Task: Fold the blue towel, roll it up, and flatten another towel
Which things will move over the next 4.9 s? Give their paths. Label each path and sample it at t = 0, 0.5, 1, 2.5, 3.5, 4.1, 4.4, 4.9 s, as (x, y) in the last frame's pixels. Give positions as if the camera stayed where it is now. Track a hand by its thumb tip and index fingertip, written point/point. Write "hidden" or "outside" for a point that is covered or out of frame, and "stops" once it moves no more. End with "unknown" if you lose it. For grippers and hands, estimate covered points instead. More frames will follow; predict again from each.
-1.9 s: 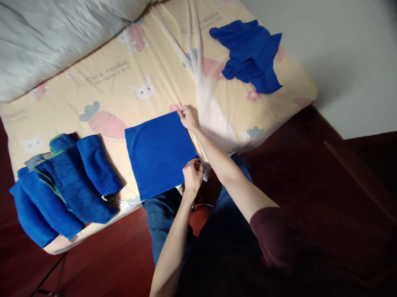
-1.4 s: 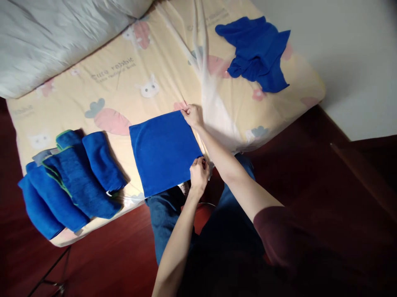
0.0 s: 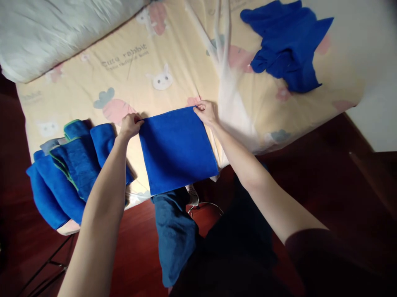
blue towel: (178, 149) (176, 141) (177, 145) (174, 153) (172, 153) (173, 151) (173, 150) (176, 159)
left hand: (143, 122)/(141, 121) (135, 116)/(133, 114) (156, 124)/(150, 115) (167, 217)/(167, 204) (159, 196)/(154, 183) (159, 191)/(157, 180) (158, 186)/(155, 181) (162, 198)/(158, 189)

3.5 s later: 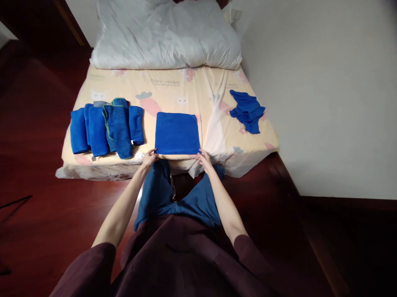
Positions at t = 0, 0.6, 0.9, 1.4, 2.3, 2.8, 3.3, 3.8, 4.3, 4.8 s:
right hand: (197, 153)/(198, 150) (196, 149)/(196, 150) (198, 152)/(197, 150) (195, 157)/(196, 152) (200, 155)/(194, 150) (198, 151)/(197, 150) (198, 145)/(202, 152) stops

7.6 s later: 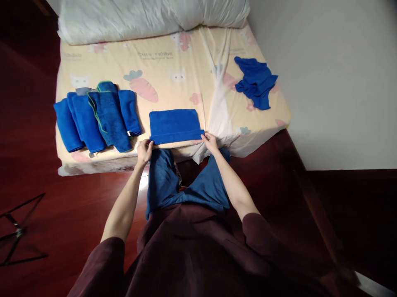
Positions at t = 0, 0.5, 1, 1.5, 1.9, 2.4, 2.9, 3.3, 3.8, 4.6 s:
left hand: (152, 141)/(151, 142) (151, 142)/(148, 143) (151, 141)/(148, 144) (152, 141)/(149, 142) (152, 142)/(150, 144) (152, 143)/(151, 141) (156, 147)/(159, 137) (157, 149)/(158, 137) (152, 151)/(156, 142) (150, 141)/(146, 142)
right hand: (201, 134)/(202, 137) (199, 133)/(201, 135) (199, 133)/(201, 136) (199, 134)/(200, 136) (199, 135)/(200, 136) (202, 138)/(202, 134) (198, 142)/(194, 133) (199, 141)/(194, 133) (203, 142)/(197, 136) (198, 132)/(200, 133)

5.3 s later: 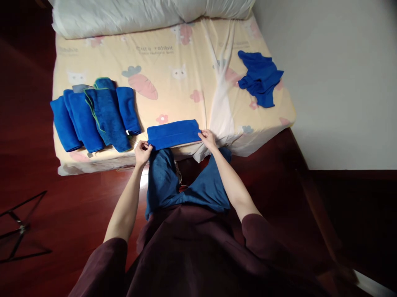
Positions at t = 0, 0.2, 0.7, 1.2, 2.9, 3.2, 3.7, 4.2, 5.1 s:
left hand: (151, 145)/(147, 145) (151, 146)/(148, 144) (150, 146)/(148, 145) (151, 145)/(153, 142) (148, 141)/(148, 143) (148, 140)/(146, 139) (152, 142)/(148, 135) (161, 147)/(159, 137) (152, 139)/(149, 146)
right hand: (197, 132)/(201, 133) (197, 132)/(200, 133) (197, 135)/(201, 131) (198, 135)/(193, 133) (199, 132)/(198, 131) (199, 132)/(198, 130) (197, 134)/(194, 128) (186, 140)/(180, 133) (194, 139)/(189, 133)

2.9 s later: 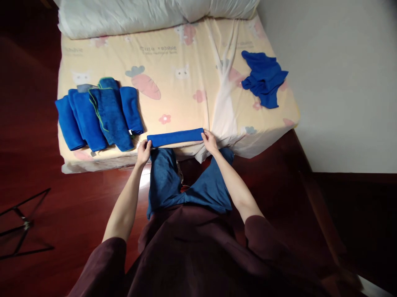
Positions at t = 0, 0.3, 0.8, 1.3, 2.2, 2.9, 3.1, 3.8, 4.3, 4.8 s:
blue towel: (176, 138) (176, 138) (176, 138) (175, 137) (176, 138) (148, 103) (146, 108) (129, 117) (129, 111) (133, 114)
left hand: (151, 140)/(151, 143) (151, 140)/(149, 138) (154, 141)/(151, 134) (164, 147)/(162, 137) (154, 138)/(151, 145) (120, 92)/(114, 89) (108, 90)/(106, 90) (106, 107)/(95, 100) (158, 141)/(161, 136) (157, 136)/(158, 134)
right hand: (202, 132)/(200, 131) (201, 132)/(201, 130) (199, 134)/(196, 128) (189, 140)/(183, 133) (197, 139)/(191, 133) (158, 131)/(157, 126) (151, 136)/(153, 131) (142, 143)/(142, 137) (177, 145)/(180, 139) (216, 156)/(215, 155)

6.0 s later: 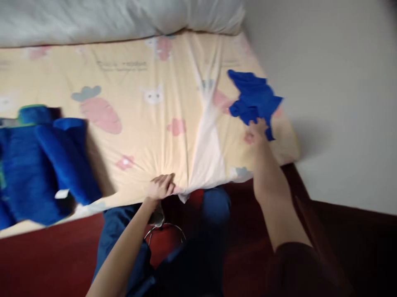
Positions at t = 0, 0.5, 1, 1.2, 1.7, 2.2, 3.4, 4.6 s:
blue towel: hidden (183, 127) (153, 187) (158, 197) (156, 220) (157, 258) outside outside
left hand: (170, 182)/(172, 177) (172, 186)/(171, 181) (160, 222)/(161, 216) (155, 267)/(159, 267) (156, 275)/(156, 252) (160, 270)/(167, 251) outside outside

